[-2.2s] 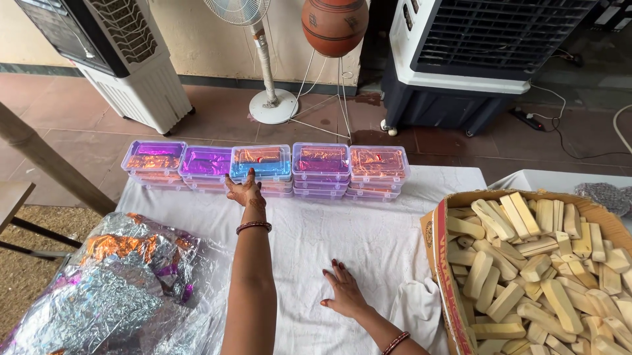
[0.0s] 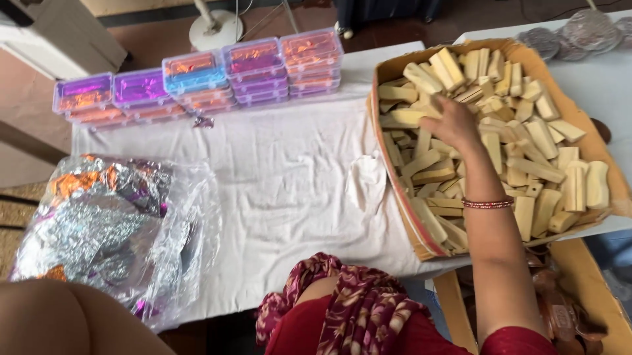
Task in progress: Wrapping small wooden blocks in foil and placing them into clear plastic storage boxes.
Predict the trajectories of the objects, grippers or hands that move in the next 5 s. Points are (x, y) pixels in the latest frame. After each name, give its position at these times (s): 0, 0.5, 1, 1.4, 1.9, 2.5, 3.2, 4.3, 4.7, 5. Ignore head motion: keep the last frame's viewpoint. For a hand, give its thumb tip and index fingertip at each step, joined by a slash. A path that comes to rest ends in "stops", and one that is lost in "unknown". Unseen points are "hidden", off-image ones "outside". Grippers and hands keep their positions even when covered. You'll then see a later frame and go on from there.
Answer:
white wiping cloth: (366, 184) (366, 184) (368, 163) (316, 183) (314, 185) (282, 184) (296, 178) (286, 189) (280, 184) (272, 185)
small wooden block: hidden (309, 197) (311, 190) (311, 187) (312, 184) (307, 189) (300, 196) hidden hidden (290, 196)
small wooden block: hidden (287, 210) (276, 239) stops
right hand: (421, 122)/(436, 98) (297, 207)/(305, 195) (354, 174)/(353, 166) (296, 200)/(289, 192) (314, 192)/(314, 175) (288, 194)/(283, 177) (294, 169)/(292, 165) (283, 184)/(282, 175) (275, 194)/(278, 180) (278, 195)/(276, 173)

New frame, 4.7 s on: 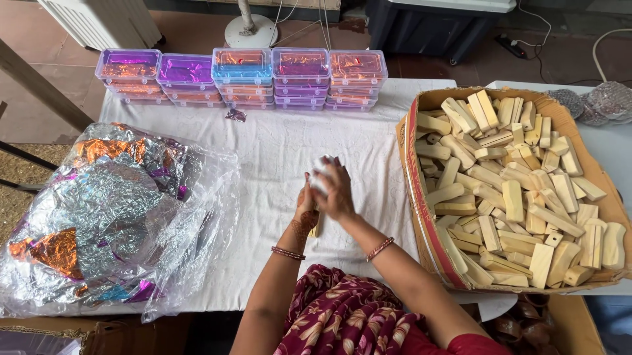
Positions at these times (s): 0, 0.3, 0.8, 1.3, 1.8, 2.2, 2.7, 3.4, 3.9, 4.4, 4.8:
white wiping cloth: (320, 177) (316, 176) (322, 184) (320, 197) (328, 186) (325, 185) (324, 177) (318, 179) (319, 192) (321, 188) (350, 183)
small wooden block: hidden (315, 194) (318, 190) (320, 186) (323, 182) (324, 188) (325, 199) hidden hidden hidden (355, 205)
small wooden block: (316, 228) (316, 228) (316, 228) (316, 228) (316, 228) (316, 228) (316, 228) (316, 228) (316, 228) (316, 228) (314, 208)
left hand: (310, 182)/(322, 183) (307, 174)/(314, 168) (312, 176)/(327, 170) (303, 167)/(324, 169) (321, 170)/(329, 169) (313, 175)/(322, 168) (308, 172)/(317, 167) (309, 170)/(328, 167) (311, 175)/(325, 167) (303, 171)/(326, 168) (325, 217)/(309, 197)
right hand: (311, 187)/(316, 174) (319, 187)/(318, 167) (304, 203)/(306, 183) (313, 174)/(316, 161) (330, 162)/(327, 153) (320, 167)/(320, 160) (314, 166)/(316, 160) (323, 175)/(324, 157) (326, 175)/(323, 160) (315, 180)/(318, 161) (361, 158)/(367, 149)

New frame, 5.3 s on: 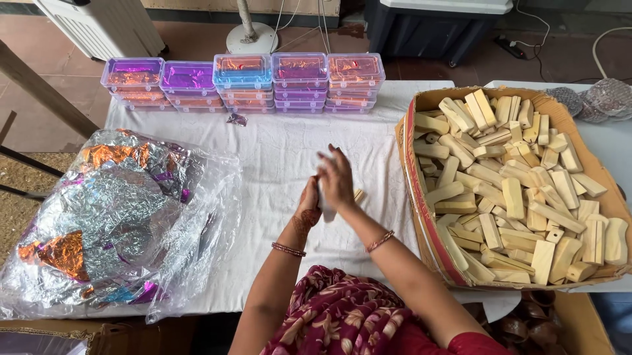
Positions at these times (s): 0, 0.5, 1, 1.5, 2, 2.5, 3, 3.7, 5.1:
white wiping cloth: (327, 194) (336, 178) (337, 179) (339, 166) (323, 175) (320, 185) (326, 184) stops
small wooden block: (318, 206) (324, 203) (323, 195) (322, 186) (318, 168) hidden hidden (318, 172) hidden
left hand: (313, 177)/(327, 173) (327, 182)/(331, 170) (337, 179)/(342, 179) (319, 175)/(319, 166) (310, 171)/(322, 166) (316, 176)/(325, 170) (316, 177)/(327, 171) (301, 175)/(320, 169) (317, 180)/(326, 171)
right hand: (317, 165)/(321, 150) (336, 155)/(336, 144) (343, 156)/(341, 154) (333, 171)/(332, 158) (318, 187)/(318, 168) (310, 190)/(309, 172) (324, 173)/(326, 160) (312, 195)/(308, 183) (315, 189)/(315, 172)

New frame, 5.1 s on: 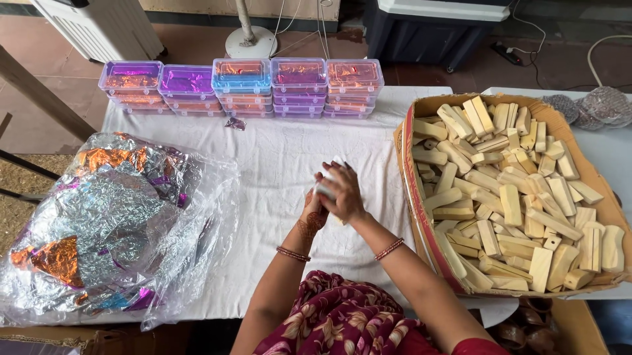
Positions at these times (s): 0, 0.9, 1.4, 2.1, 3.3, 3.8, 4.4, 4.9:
white wiping cloth: (327, 184) (339, 177) (353, 188) (335, 204) (311, 194) (328, 200) (323, 216) (325, 210)
small wooden block: (345, 218) (345, 218) (345, 218) (317, 186) hidden hidden hidden (327, 176)
small wooden block: hidden (328, 198) (328, 197) (308, 189) hidden (313, 169) (321, 176) (315, 179)
left hand: (316, 184)/(325, 175) (324, 184)/(336, 187) (322, 187)/(330, 180) (294, 179)/(311, 175) (302, 185)/(321, 173) (313, 182)/(329, 182) (310, 178)/(318, 170) (309, 180)/(319, 175)
right hand: (315, 193)/(316, 176) (333, 171)/(333, 165) (344, 175)/(345, 173) (328, 203)/(328, 190) (299, 199)/(307, 170) (320, 183)/(321, 169) (328, 188)/(335, 165) (329, 185)/(333, 171)

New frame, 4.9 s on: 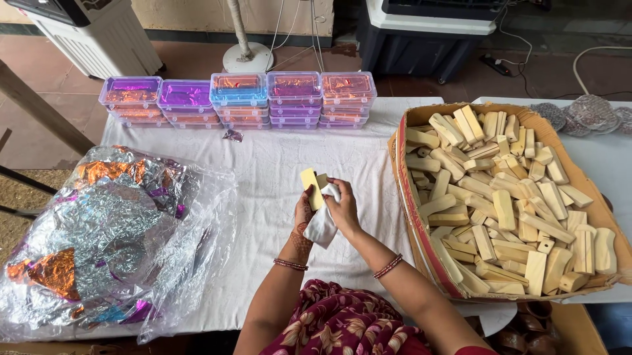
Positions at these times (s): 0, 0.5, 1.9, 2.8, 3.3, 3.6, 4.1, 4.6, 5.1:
white wiping cloth: (323, 219) (326, 196) (322, 210) (309, 204) (314, 212) (310, 194) (313, 203) (316, 204) (310, 209)
small wooden block: (323, 183) (319, 174) hidden (319, 193) (321, 190) (325, 185) (323, 195) (327, 188) (304, 184)
small wooden block: (312, 188) (311, 189) hidden (310, 193) (307, 186) (313, 182) (301, 195) (310, 190) (293, 189)
left hand: (306, 190)/(316, 184) (297, 183)/(317, 178) (303, 195)/(320, 179) (290, 201)/(299, 196) (281, 191)/(304, 184) (292, 191)/(314, 188) (277, 190)/(304, 181) (298, 188)/(309, 180) (289, 182)/(288, 174)
right hand: (327, 194)/(330, 180) (325, 203)/(322, 186) (303, 203)/(313, 172) (297, 230)/(298, 205) (306, 227)/(304, 223) (303, 218)/(297, 207) (302, 227)/(302, 218) (306, 208)/(311, 189) (310, 235)/(312, 231)

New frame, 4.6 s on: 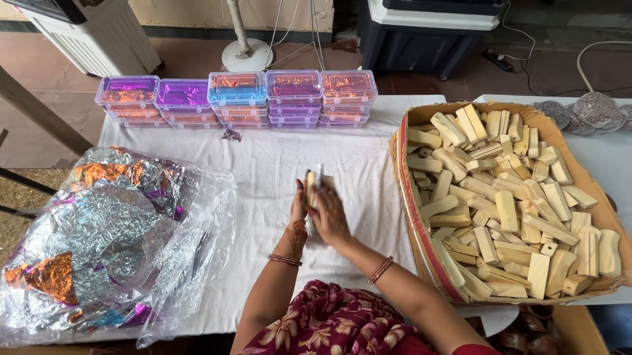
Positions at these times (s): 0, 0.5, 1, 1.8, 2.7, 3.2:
white wiping cloth: (317, 202) (311, 207) (316, 212) (328, 184) (331, 174) (330, 195)
small wooden block: (328, 185) (305, 182) (303, 181) (319, 201) (334, 207) (318, 193)
small wooden block: (311, 187) (294, 187) (291, 184) (305, 191) (326, 203) (320, 209)
left hand: (299, 186)/(310, 178) (289, 180)/(289, 171) (290, 184)/(286, 171) (288, 182)/(308, 174) (322, 192)/(327, 184) (314, 199)/(314, 189)
right hand: (307, 206)/(312, 187) (311, 234)/(313, 230) (330, 211)/(327, 216) (338, 173)/(334, 170) (329, 170)/(331, 154) (328, 207)/(330, 191)

